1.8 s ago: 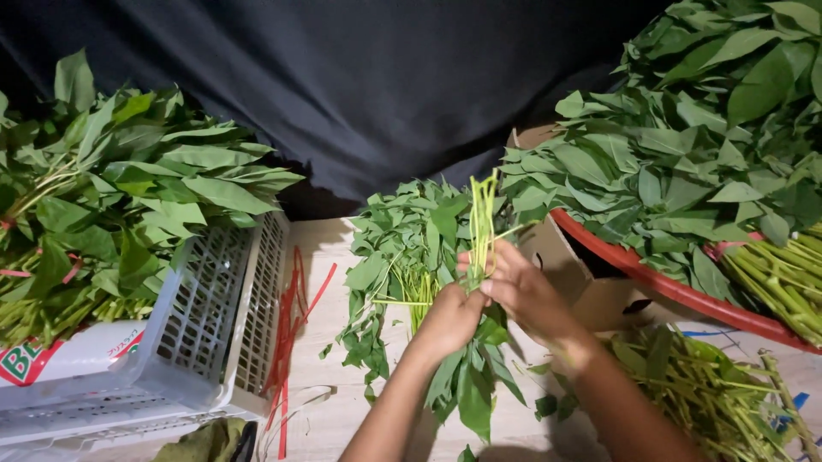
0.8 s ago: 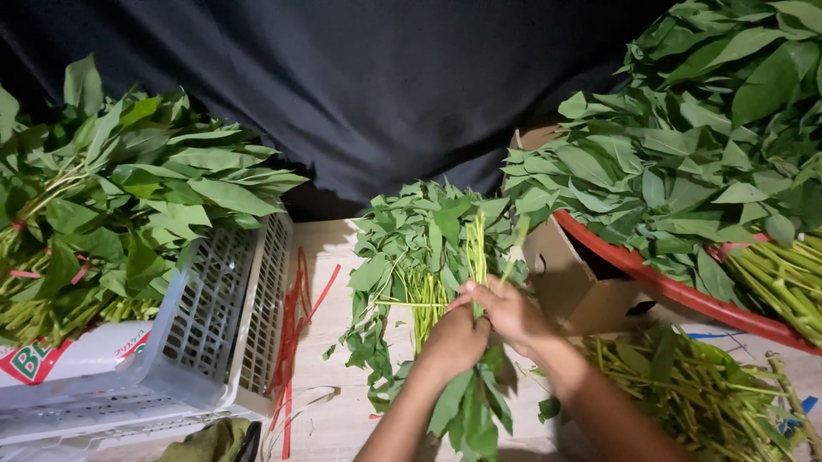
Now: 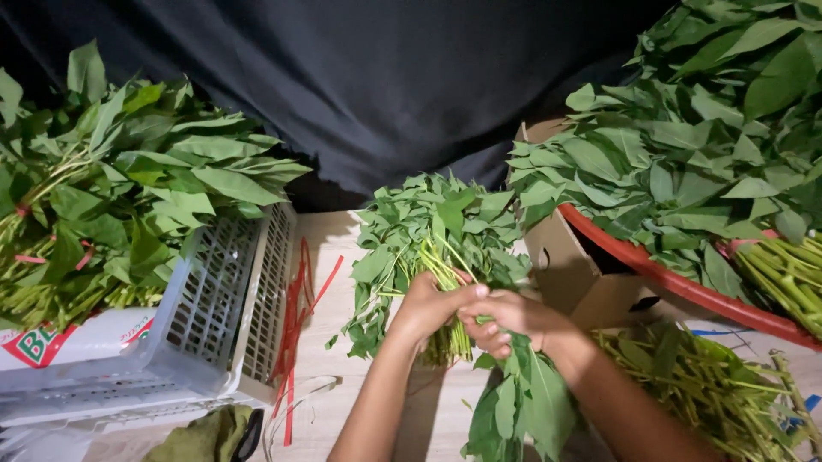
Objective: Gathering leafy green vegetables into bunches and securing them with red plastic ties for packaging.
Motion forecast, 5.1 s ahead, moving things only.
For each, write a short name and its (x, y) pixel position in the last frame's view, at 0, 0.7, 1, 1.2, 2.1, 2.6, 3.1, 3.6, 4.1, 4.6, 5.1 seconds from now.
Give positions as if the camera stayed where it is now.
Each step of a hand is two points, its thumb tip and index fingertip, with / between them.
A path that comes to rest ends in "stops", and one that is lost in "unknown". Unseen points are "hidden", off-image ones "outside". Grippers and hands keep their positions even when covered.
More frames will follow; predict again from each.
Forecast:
bunch of leafy greens: (507, 346) (485, 334) (470, 329) (400, 317) (305, 366) (291, 368) (338, 320) (277, 324) (308, 318) (360, 314) (429, 309)
bare green stem: (392, 295) (392, 295) (392, 295) (392, 295) (392, 295) (392, 295) (392, 295) (411, 295) (422, 215) (484, 259) hidden
left hand: (469, 289)/(456, 285) (455, 282)/(454, 276) (425, 253)/(444, 275) (346, 244)/(365, 262) (234, 281)/(250, 300) (241, 292)/(255, 312) (337, 244)/(337, 247) (261, 250)/(288, 279) (303, 246)/(302, 256) (360, 233)/(370, 257) (421, 223)/(424, 197)
right hand: (466, 309)/(471, 320) (464, 308)/(450, 315) (454, 295)/(438, 307) (462, 273)/(450, 276) (416, 299)/(409, 307) (416, 270)/(393, 272) (363, 273)/(352, 269) (430, 296)/(432, 299) (425, 226)/(424, 220) (495, 266)/(491, 262) (645, 360)/(644, 354)

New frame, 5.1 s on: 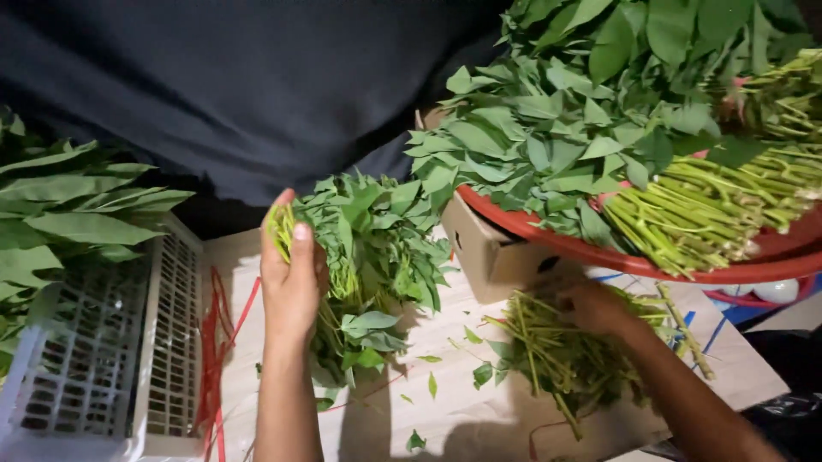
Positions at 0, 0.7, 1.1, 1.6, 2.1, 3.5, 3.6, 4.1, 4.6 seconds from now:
bunch of leafy greens: (331, 314) (240, 382) (201, 407) (240, 370) (257, 312) (231, 321) (241, 321) (286, 303) (294, 306)
single leafy sprig: hidden hidden hidden (311, 182) (295, 218) (358, 231) (359, 235) (372, 234) (377, 239)
left hand: (305, 229)/(306, 201) (144, 301)/(222, 302) (144, 329)/(154, 311) (233, 293)/(231, 288) (330, 241)/(332, 242) (310, 256)/(298, 257) (322, 263)/(312, 258) (357, 265)/(348, 267) (339, 256)/(344, 250)
right hand: (559, 313)/(559, 307) (396, 317)/(398, 321) (328, 335)/(325, 332) (341, 177)/(331, 161) (351, 234)/(335, 225) (436, 196)/(422, 191) (432, 195)/(419, 192) (428, 198)/(413, 196) (441, 193)/(429, 190)

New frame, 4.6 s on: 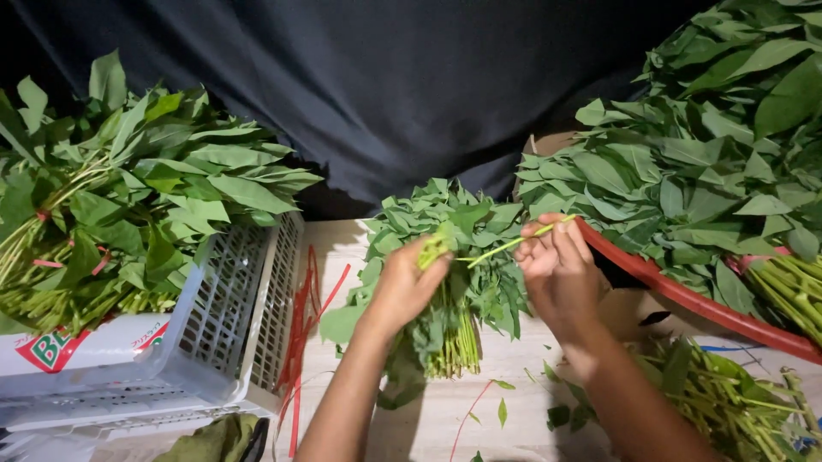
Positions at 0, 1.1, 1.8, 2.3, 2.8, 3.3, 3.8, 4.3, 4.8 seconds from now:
bunch of leafy greens: (396, 302) (398, 297) (503, 323) (524, 328) (526, 338) (519, 352) (513, 354) (507, 335) (506, 339)
left hand: (446, 264)/(451, 260) (379, 210)/(392, 214) (527, 254)/(522, 252) (519, 234)/(544, 243) (472, 227)/(484, 224) (515, 237)/(524, 231) (446, 217)/(466, 211) (521, 309)/(509, 279) (508, 297)/(498, 267)
right hand: (561, 223)/(547, 218) (585, 274)/(563, 264) (612, 336)/(605, 327) (528, 268)/(524, 228) (488, 296)/(477, 284) (467, 320)/(484, 325) (477, 289)/(483, 313) (503, 260)/(473, 259) (488, 273)/(464, 278)

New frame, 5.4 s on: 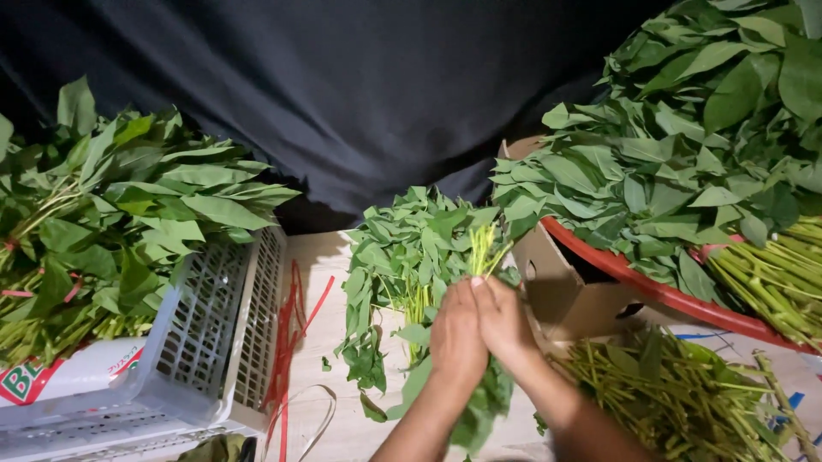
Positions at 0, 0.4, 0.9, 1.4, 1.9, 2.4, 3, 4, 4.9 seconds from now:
bunch of leafy greens: (478, 336) (481, 335) (494, 348) (502, 354) (495, 348) (518, 351) (536, 348) (498, 382) (497, 372)
red plastic tie: (448, 422) (448, 422) (448, 422) (448, 422) (448, 422) (448, 422) (452, 398) (457, 340) (445, 327)
left hand: (477, 292)/(481, 295) (493, 325)/(472, 298) (470, 298)/(460, 285) (470, 291)/(461, 270) (459, 278)/(450, 270) (442, 343)/(429, 341) (447, 401)/(448, 411) (456, 335)/(443, 334) (449, 328)/(443, 327)
right hand: (471, 287)/(460, 284) (477, 272)/(467, 264) (467, 294)/(460, 315) (466, 300)/(465, 324) (468, 315)/(462, 329) (493, 312)/(490, 325) (513, 300)/(503, 316) (459, 338)/(466, 319) (460, 328)/(457, 307)

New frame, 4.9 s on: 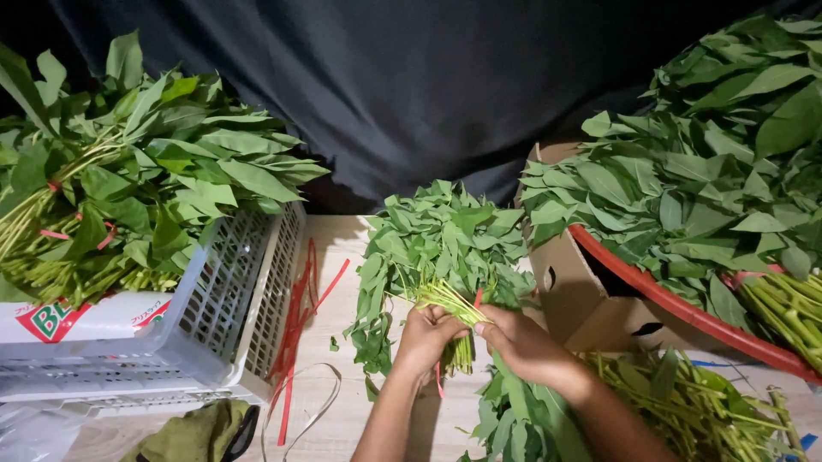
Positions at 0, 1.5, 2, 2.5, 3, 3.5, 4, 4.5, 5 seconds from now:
bunch of leafy greens: (511, 372) (536, 347) (526, 354) (523, 375) (507, 374) (501, 388) (487, 391) stops
red plastic tie: (470, 318) (496, 287) (487, 291) (480, 319) (477, 312) (466, 318) (462, 319) stops
left hand: (466, 322)/(460, 321) (496, 316)/(498, 335) (477, 310)/(472, 328) (470, 309)/(471, 317) (479, 333)/(476, 357) (465, 324)/(461, 342) (465, 331)/(455, 337) stops
right hand: (479, 323)/(476, 302) (504, 303)/(495, 319) (494, 311)/(495, 326) (487, 341)/(480, 353) (485, 328)/(481, 342) (467, 339)/(460, 349) (462, 353)/(459, 358) (460, 329)/(452, 316) (456, 333)/(450, 318)

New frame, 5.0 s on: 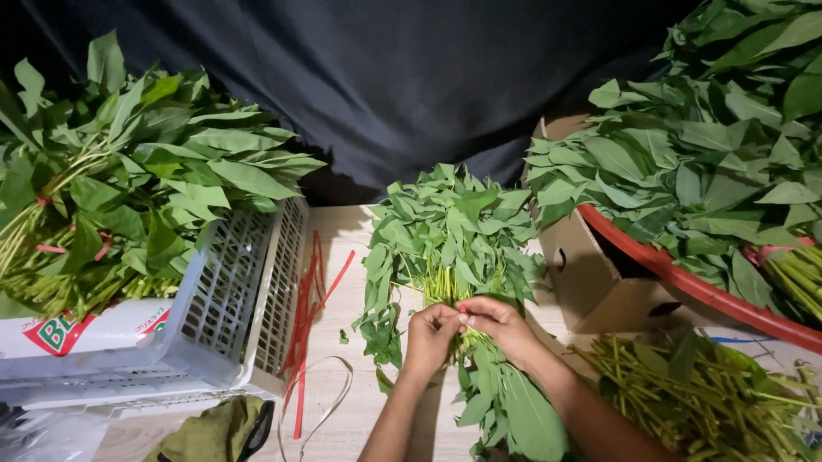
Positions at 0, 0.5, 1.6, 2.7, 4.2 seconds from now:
left hand: (467, 318)/(465, 319) (453, 310)/(448, 314) (468, 321)/(463, 324) (470, 319)/(473, 310) (465, 307)/(466, 308)
right hand: (464, 320)/(458, 306) (489, 292)/(485, 291) (479, 308)/(471, 310) (477, 308)/(470, 308) (494, 286)/(496, 286)

